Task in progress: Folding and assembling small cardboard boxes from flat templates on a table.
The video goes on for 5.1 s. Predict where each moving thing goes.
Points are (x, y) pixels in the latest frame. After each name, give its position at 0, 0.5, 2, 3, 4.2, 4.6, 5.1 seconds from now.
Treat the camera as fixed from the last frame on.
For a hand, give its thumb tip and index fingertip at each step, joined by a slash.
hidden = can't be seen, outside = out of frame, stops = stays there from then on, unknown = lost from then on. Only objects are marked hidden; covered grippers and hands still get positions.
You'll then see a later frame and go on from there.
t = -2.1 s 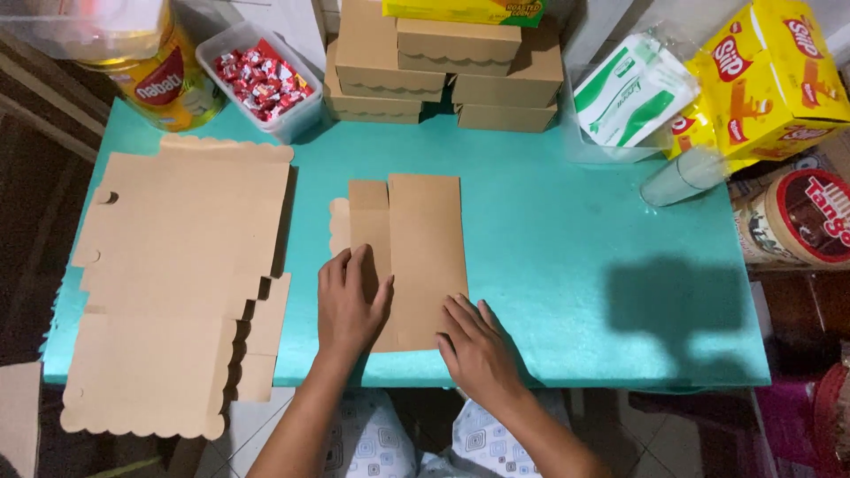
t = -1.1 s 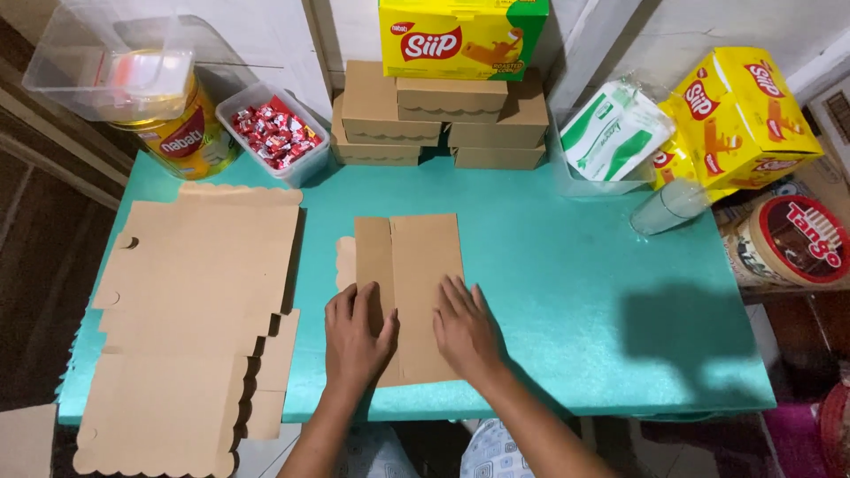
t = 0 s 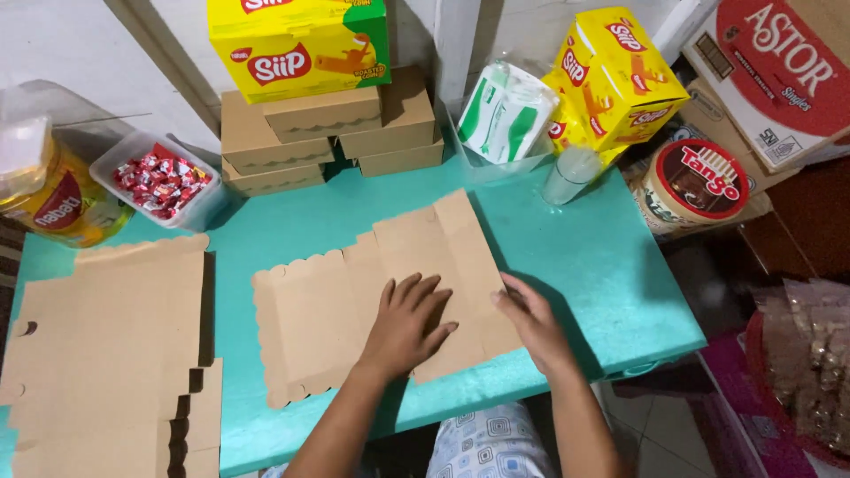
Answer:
brown cardboard box template: (392, 297) (388, 300) (416, 340) (404, 334) (406, 339) stops
left hand: (454, 327)/(449, 292) (437, 331)/(430, 303) (340, 305)/(284, 279) (317, 297)/(310, 278) (309, 292)/(309, 294) (307, 288)/(312, 290) (305, 286)/(312, 288)
right hand: (493, 294)/(500, 277) (505, 293)/(516, 267) (405, 315)/(405, 288) (304, 272)/(314, 249) (324, 281)/(321, 278) stops

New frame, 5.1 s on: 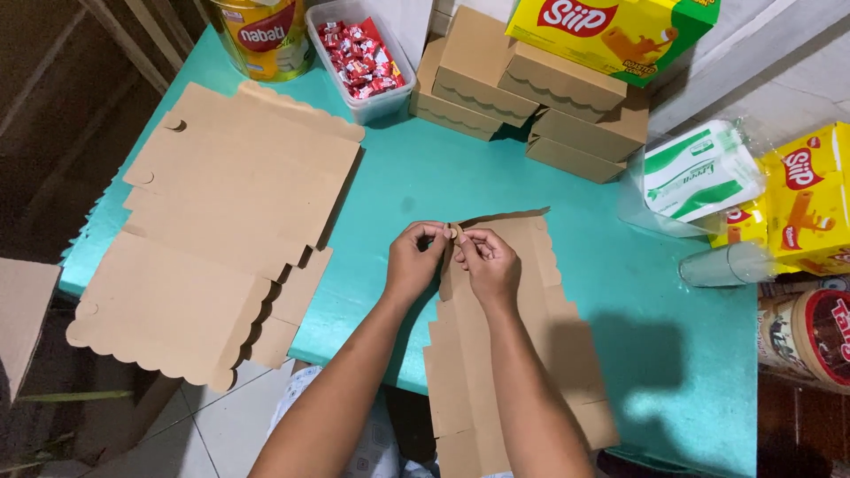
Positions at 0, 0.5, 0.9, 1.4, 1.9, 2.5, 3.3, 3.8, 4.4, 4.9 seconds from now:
brown cardboard box template: (511, 340) (513, 340) (512, 339) (513, 342) (515, 342) (514, 343) (516, 349) (612, 355) (543, 352) (536, 352)
left hand: (446, 234)/(448, 239) (448, 236)/(451, 239) (448, 234)/(450, 237) (449, 232)/(450, 235) (441, 243)/(453, 234) (456, 254)/(452, 227) (471, 257)/(458, 225) (470, 288)/(454, 252) (415, 289)/(428, 308) (407, 275)/(427, 296)
right hand: (463, 239)/(461, 235) (463, 242)/(461, 237) (464, 238)/(459, 233) (460, 236)/(454, 233) (458, 234)/(460, 234) (461, 239)/(457, 235) (559, 261)/(563, 258) (570, 247)/(570, 246) (483, 331)/(491, 346) (474, 331)/(483, 344)

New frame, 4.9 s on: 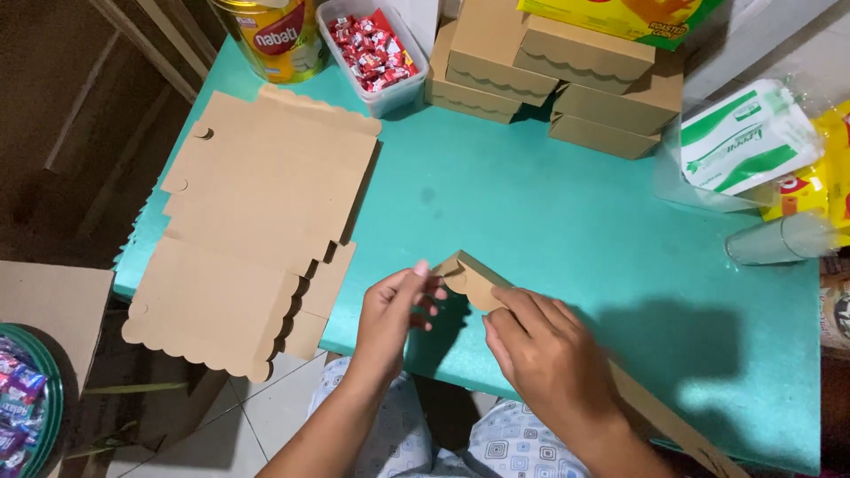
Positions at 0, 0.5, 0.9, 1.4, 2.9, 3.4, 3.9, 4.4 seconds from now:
left hand: (424, 265)/(446, 285) (431, 276)/(438, 285) (419, 274)/(428, 282) (437, 285)/(438, 281) (454, 288)/(456, 287) (448, 285)/(454, 286) stops
right hand: (492, 318)/(501, 331) (461, 286)/(467, 292) (469, 288)/(468, 302) (471, 275)/(467, 285) (466, 283)/(462, 282) (462, 284)/(460, 286) (457, 293)/(457, 270) (456, 292)/(449, 267)

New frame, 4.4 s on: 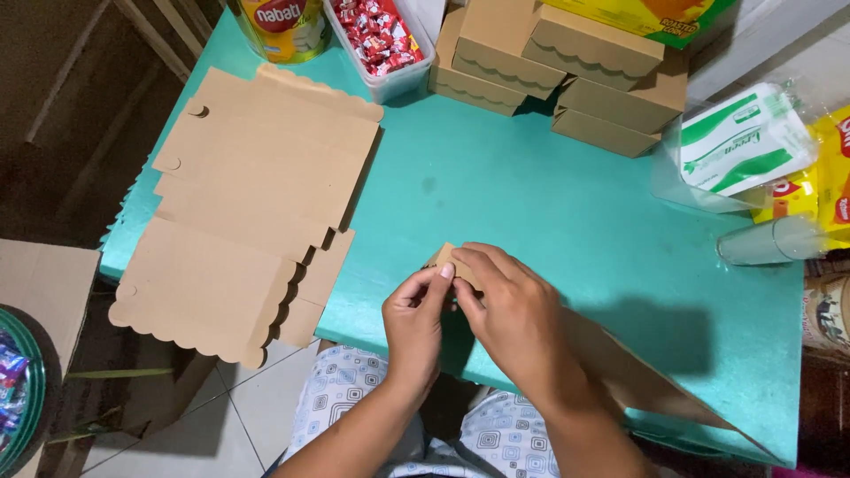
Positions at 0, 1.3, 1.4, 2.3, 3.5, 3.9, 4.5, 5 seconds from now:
brown cardboard box template: (574, 335) (531, 262) (529, 264) (512, 269) (512, 277) (503, 272) (505, 262) (525, 250)
left hand: (449, 267)/(456, 273) (498, 128)/(503, 112) (498, 128)/(506, 115) (436, 216)/(442, 209) (428, 262)/(424, 230) (418, 268)/(423, 260) (430, 279)/(431, 281) (441, 278)/(442, 282)
right hand: (461, 280)/(455, 255) (610, 148)/(615, 122) (608, 151)/(612, 128) (585, 249)/(593, 249) (546, 265)/(554, 237) (465, 208)/(480, 220) (464, 229)/(461, 233) (486, 251)/(483, 245)

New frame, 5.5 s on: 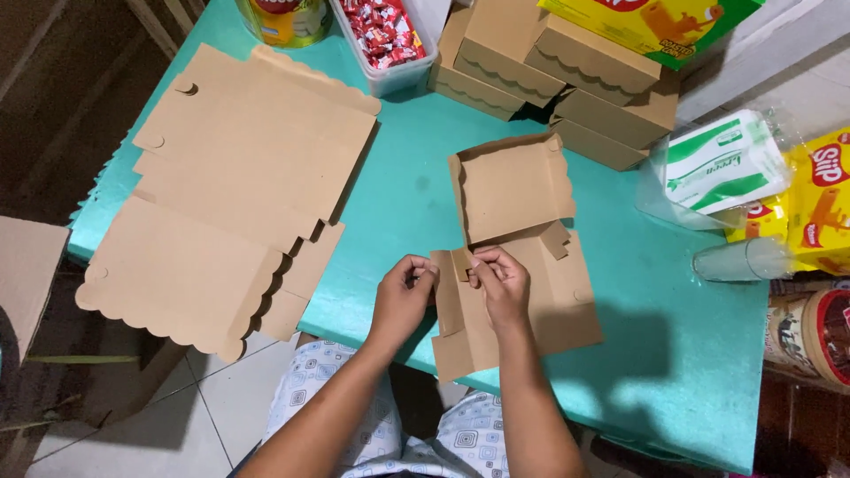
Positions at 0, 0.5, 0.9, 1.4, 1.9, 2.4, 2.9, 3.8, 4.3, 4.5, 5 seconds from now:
left hand: (432, 273)/(438, 273) (431, 266)/(436, 270) (444, 264)/(448, 266) (454, 264)/(456, 266) (453, 264)/(455, 266) (455, 263)/(457, 265) (457, 260)/(460, 261) (459, 256)/(462, 257) (468, 250)/(455, 263) (464, 258)/(451, 271) (432, 262)/(428, 272)
right hand: (473, 260)/(472, 260) (475, 261)/(474, 262) (477, 261)/(476, 261) (473, 264)/(473, 266) (474, 264)/(474, 265) (473, 265)/(473, 267) (473, 263)/(473, 266) (472, 254)/(463, 251) (466, 256)/(461, 250) (464, 257)/(460, 251) (540, 285)/(546, 274)

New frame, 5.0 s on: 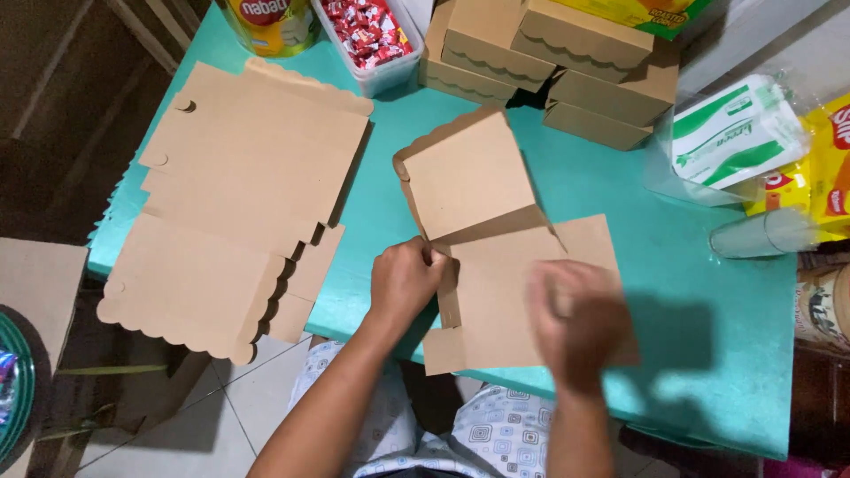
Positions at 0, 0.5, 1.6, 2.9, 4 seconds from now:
brown cardboard box template: (502, 250) (500, 261) (495, 291) (488, 296) (486, 294)
left hand: (430, 258)/(427, 268) (424, 274)/(412, 297) (476, 284)/(478, 314) (477, 296)/(481, 305) (472, 284)/(467, 309)
right hand: (537, 274)/(541, 262) (575, 270)/(586, 272) (516, 300)/(505, 286) (495, 298)/(497, 294) (486, 306)/(495, 279)

